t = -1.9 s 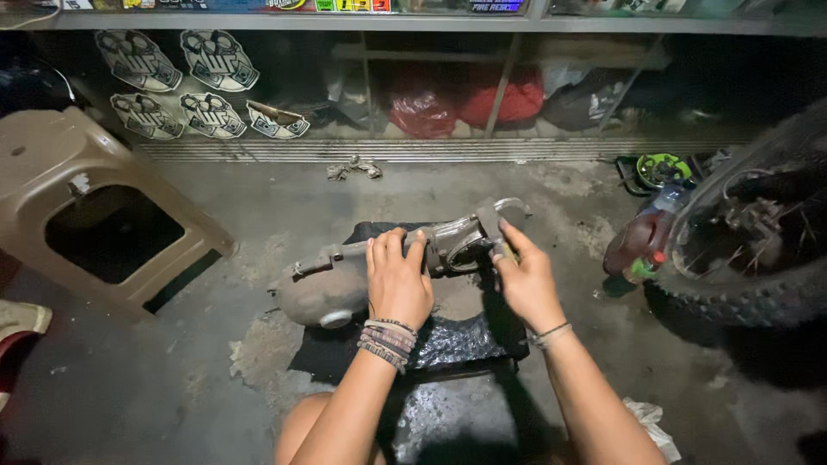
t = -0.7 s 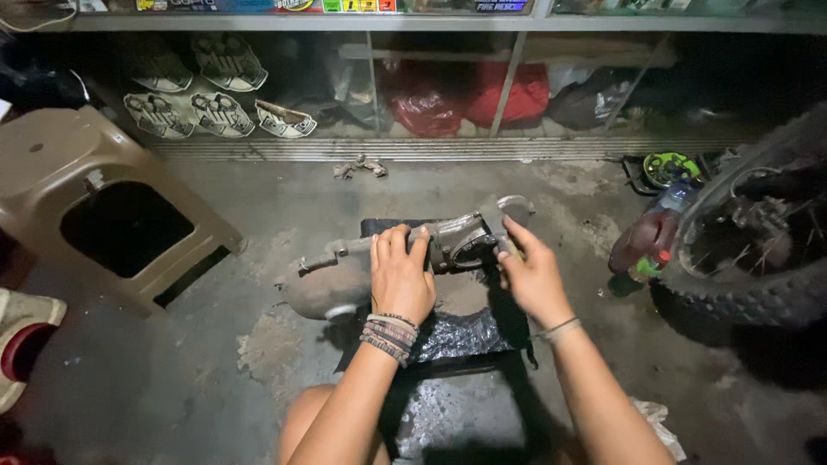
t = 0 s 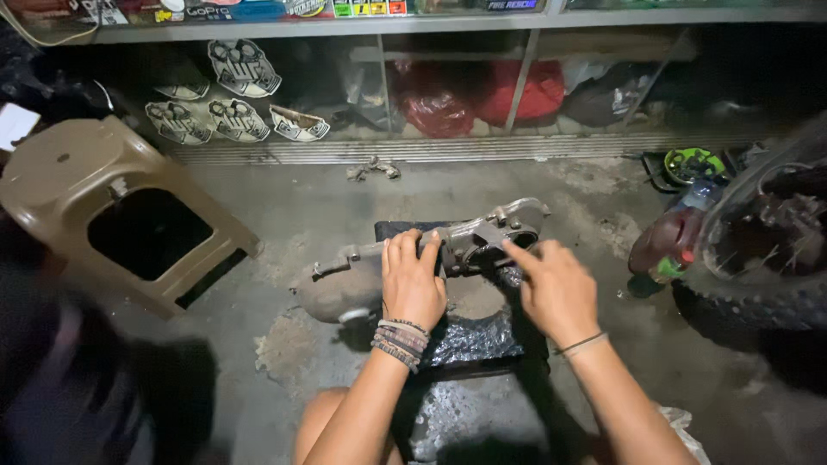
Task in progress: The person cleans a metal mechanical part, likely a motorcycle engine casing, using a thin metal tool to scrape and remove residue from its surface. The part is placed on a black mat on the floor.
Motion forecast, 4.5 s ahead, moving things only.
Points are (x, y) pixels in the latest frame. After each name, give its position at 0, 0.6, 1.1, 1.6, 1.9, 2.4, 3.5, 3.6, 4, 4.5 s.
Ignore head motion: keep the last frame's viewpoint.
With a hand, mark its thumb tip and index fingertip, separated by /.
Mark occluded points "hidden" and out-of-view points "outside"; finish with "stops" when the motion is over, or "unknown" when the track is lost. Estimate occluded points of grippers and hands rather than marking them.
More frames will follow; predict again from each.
wooden-handled scraper: (501, 245) (494, 247) (499, 240) (494, 246) (493, 244) (488, 239) (474, 247) (468, 255) (470, 248) (484, 249)
right hand: (529, 286)/(507, 251) (516, 286)/(495, 248) (517, 275)/(502, 243) (507, 281)/(496, 252) (504, 277)/(492, 251) (495, 271)/(485, 241) (489, 281)/(471, 255) (489, 294)/(471, 268) (492, 277)/(479, 251) (498, 268)/(488, 252)

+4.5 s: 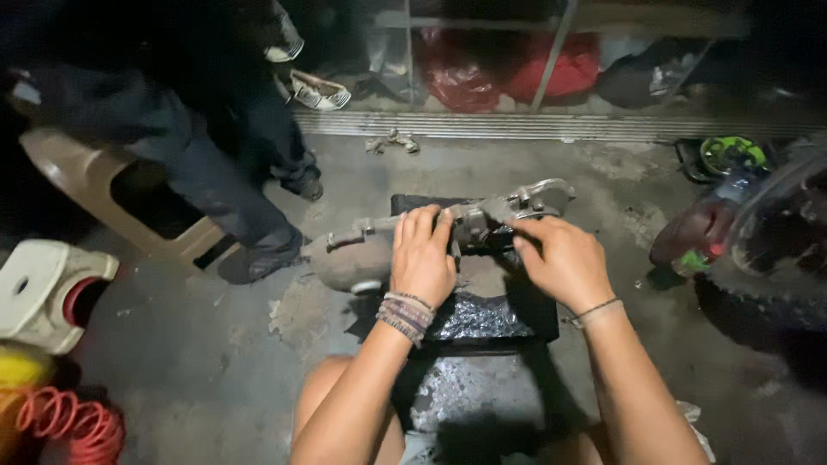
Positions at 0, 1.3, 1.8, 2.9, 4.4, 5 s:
grey metal engine casing: (430, 238) (429, 236) (433, 236) (427, 229) (431, 224) (428, 220)
wooden-handled scraper: (507, 226) (481, 224) (499, 228) (489, 225) (471, 243) (486, 233)
left hand: (444, 256)/(449, 214) (445, 246)/(449, 208) (446, 249)/(449, 208) (439, 230)/(446, 196) (439, 224)/(442, 190) (443, 219)/(442, 189)
right hand: (519, 246)/(510, 229) (496, 267)/(485, 224) (507, 256)/(504, 221) (499, 259)/(494, 225) (477, 284)/(469, 242) (487, 271)/(486, 231)

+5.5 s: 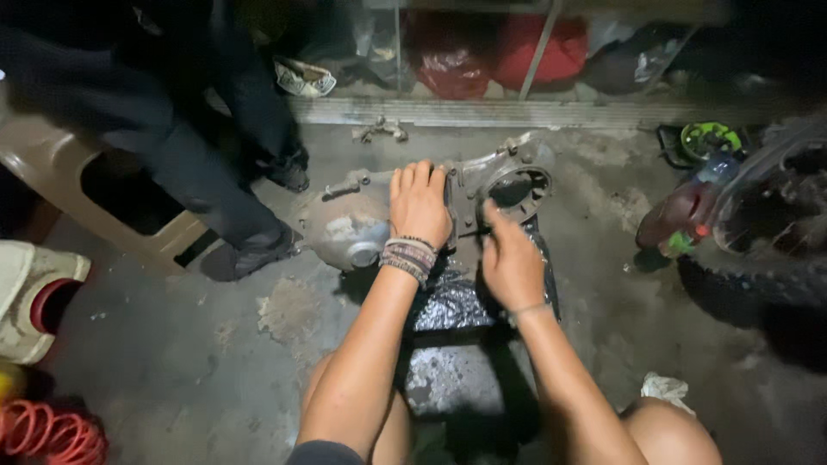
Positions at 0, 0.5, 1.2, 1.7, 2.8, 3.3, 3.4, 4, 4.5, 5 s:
grey metal engine casing: (424, 204) (424, 207) (429, 210) (429, 211) (432, 214) (432, 210) (432, 211) (438, 216) (436, 231) (438, 222)
wooden-handled scraper: (486, 212) (490, 195) (504, 236) (500, 231) (488, 225) (490, 251) (487, 248) (493, 273) (428, 218) (351, 153)
left hand: (442, 203)/(442, 171) (442, 206)/(442, 174) (441, 209)/(443, 176) (441, 216)/(445, 179) (442, 218)/(445, 179) (439, 217)/(442, 180) (443, 219)/(445, 183) (456, 186)/(457, 171) (486, 252)/(475, 195) (441, 191)/(447, 179)
right hand: (492, 244)/(486, 205) (498, 229)/(488, 194) (501, 248)/(498, 213) (504, 245)/(497, 211) (490, 252)/(482, 217) (492, 276)/(481, 246) (489, 271)/(479, 241) (493, 277)/(495, 270) (487, 252)/(490, 233) (529, 209)/(563, 173)

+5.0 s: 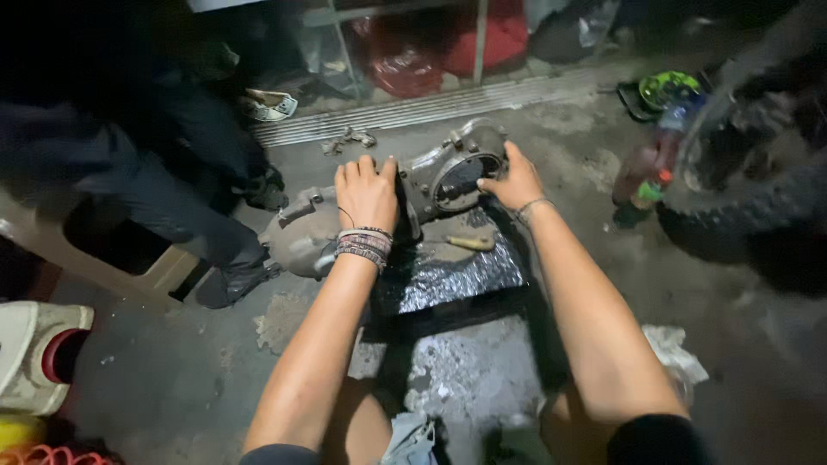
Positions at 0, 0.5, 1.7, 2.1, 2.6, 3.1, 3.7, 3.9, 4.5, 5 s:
grey metal engine casing: (385, 204) (389, 179) (399, 205) (203, 167) (203, 167) (203, 167) (203, 167) (203, 167) (408, 218) (403, 204)
long yellow-handled screwdriver: hidden hidden hidden (543, 228) (519, 218) (405, 143) (421, 124) (464, 130) (512, 177) (534, 156)
left hand: (386, 175)/(390, 164) (379, 155)/(381, 142) (467, 152)/(468, 140) (454, 154)/(452, 145) (421, 176)/(420, 172) (410, 137)/(407, 138) (359, 116)/(378, 114) (340, 109)/(358, 117) (399, 204)/(381, 195) (396, 199)/(376, 180)
right hand: (481, 180)/(508, 141) (498, 142)/(510, 120) (502, 168)/(522, 165) (484, 149)/(498, 141) (537, 224)/(542, 229) (419, 165)/(412, 159) (455, 132)/(459, 131) (498, 138)/(493, 133) (525, 210)/(524, 200) (534, 196)/(533, 189)

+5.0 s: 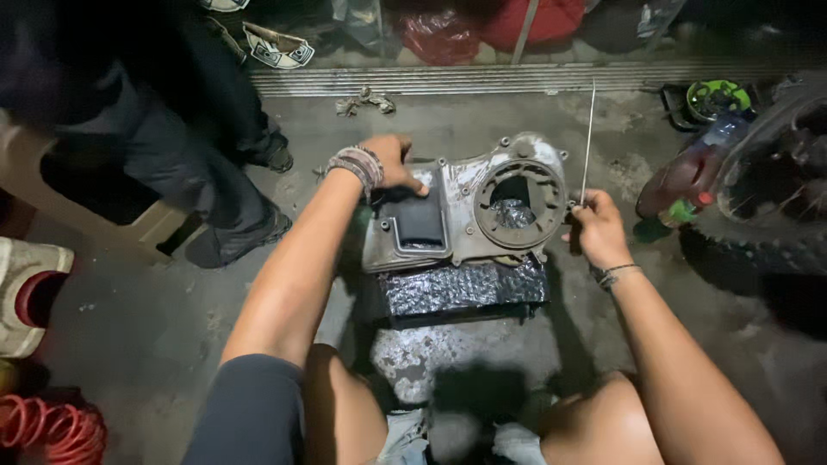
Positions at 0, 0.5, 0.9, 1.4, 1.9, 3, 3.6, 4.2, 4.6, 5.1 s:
grey metal engine casing: (439, 207) (436, 213) (430, 218) (434, 216) (433, 216) (428, 215) (425, 220) (431, 219) stops
long yellow-handled screwdriver: (587, 165) (612, 169) (528, 304) (529, 279) (530, 286) (497, 334) (458, 310) (502, 309) (497, 321) (497, 311)
left hand: (426, 193)/(404, 166) (437, 190)/(416, 156) (446, 196)/(430, 165) (456, 212)/(445, 158) (456, 214)/(445, 158) (455, 213)/(445, 158) (455, 216)/(443, 162) (449, 215)/(443, 163) (449, 214)/(443, 162) (455, 216)/(444, 160)
right hand: (576, 209)/(574, 199) (595, 217)/(602, 202) (549, 326)/(545, 294) (568, 335)/(557, 312) (565, 335)/(555, 314) (492, 341)/(492, 299) (444, 346)/(462, 322) (526, 347)/(513, 320) (519, 366)/(506, 345) (520, 364)/(507, 338)

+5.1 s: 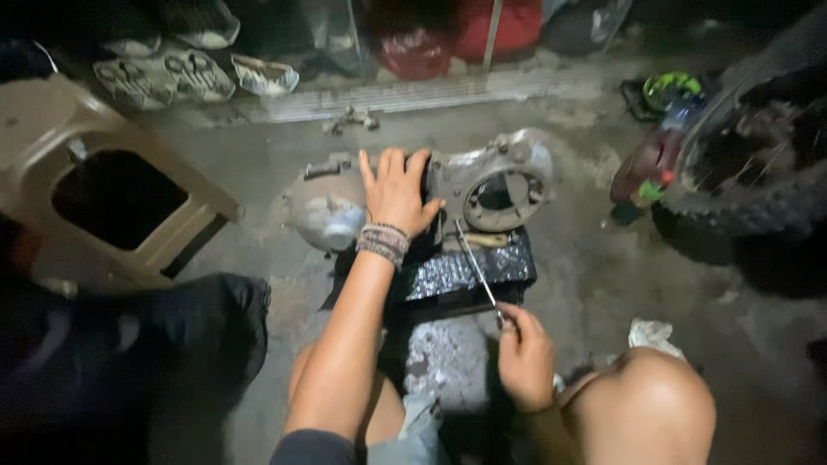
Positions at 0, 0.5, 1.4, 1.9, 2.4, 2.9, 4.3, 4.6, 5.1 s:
long yellow-handled screwdriver: (486, 284) (475, 282) (504, 284) (492, 282) (485, 275) stops
right hand: (511, 328)/(498, 308) (483, 329)/(485, 302) (517, 325)/(513, 301) (508, 316)/(498, 291) (498, 319)/(491, 292) (504, 323)/(496, 296) (507, 320)/(499, 290) (499, 317)/(493, 293) (496, 317)/(492, 292)

